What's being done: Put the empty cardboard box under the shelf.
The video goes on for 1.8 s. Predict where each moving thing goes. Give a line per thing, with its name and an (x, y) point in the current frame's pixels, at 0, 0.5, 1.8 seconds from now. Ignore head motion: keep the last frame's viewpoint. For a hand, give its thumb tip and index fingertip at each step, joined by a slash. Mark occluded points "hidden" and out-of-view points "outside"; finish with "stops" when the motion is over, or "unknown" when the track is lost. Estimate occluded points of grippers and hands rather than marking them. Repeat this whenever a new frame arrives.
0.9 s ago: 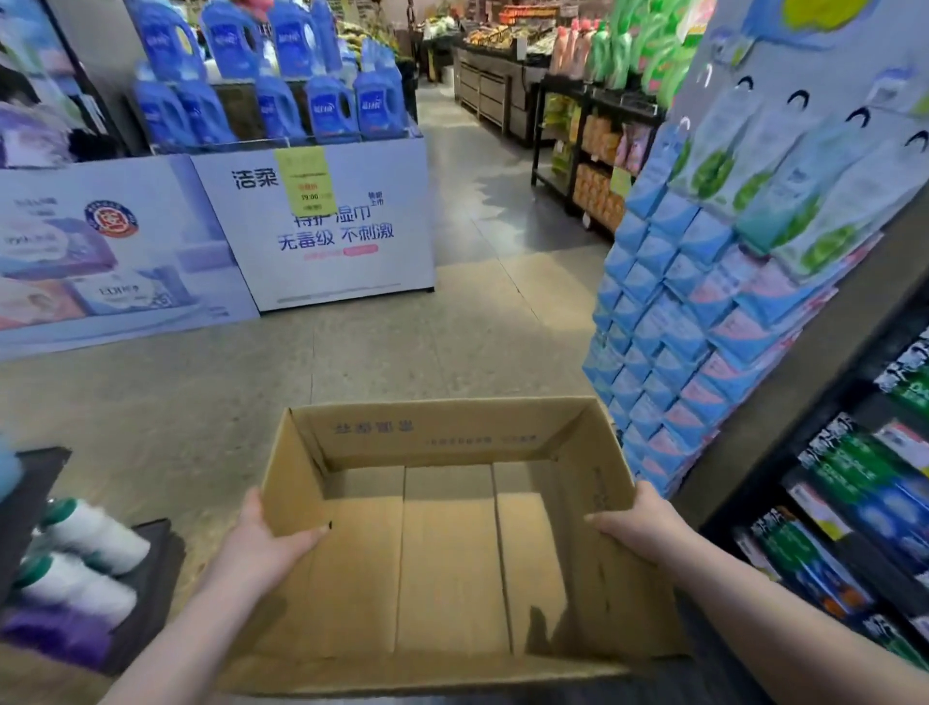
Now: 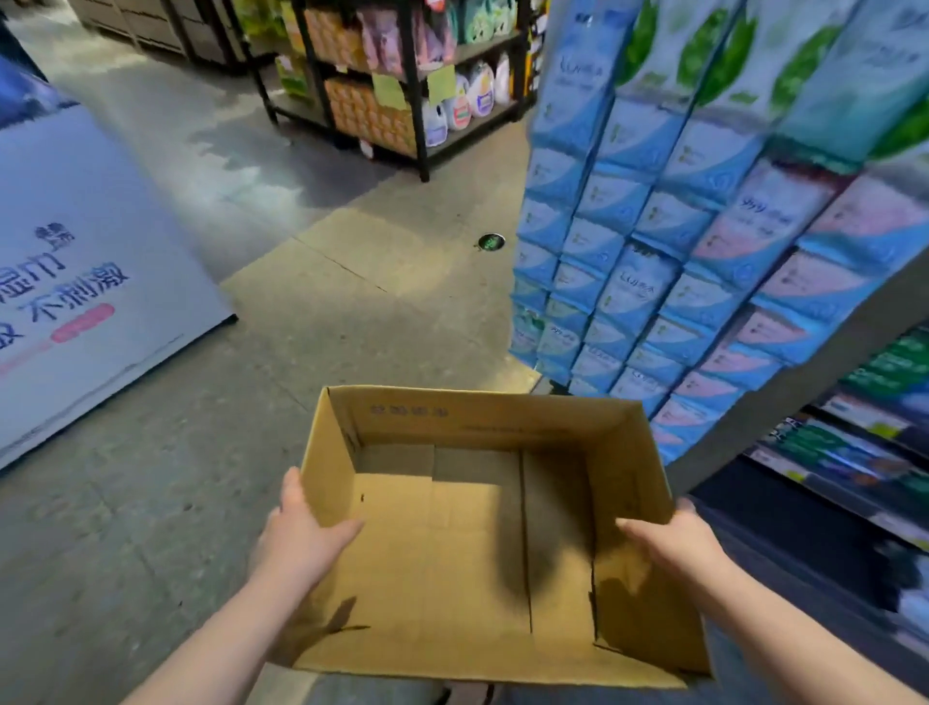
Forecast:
empty brown cardboard box: (486, 535) (512, 499) (513, 528)
left hand: (365, 510)/(293, 463) (442, 459)/(412, 428) (463, 505)/(460, 485)
right hand: (617, 521)/(661, 500) (602, 524)/(630, 527) (558, 562)/(590, 571)

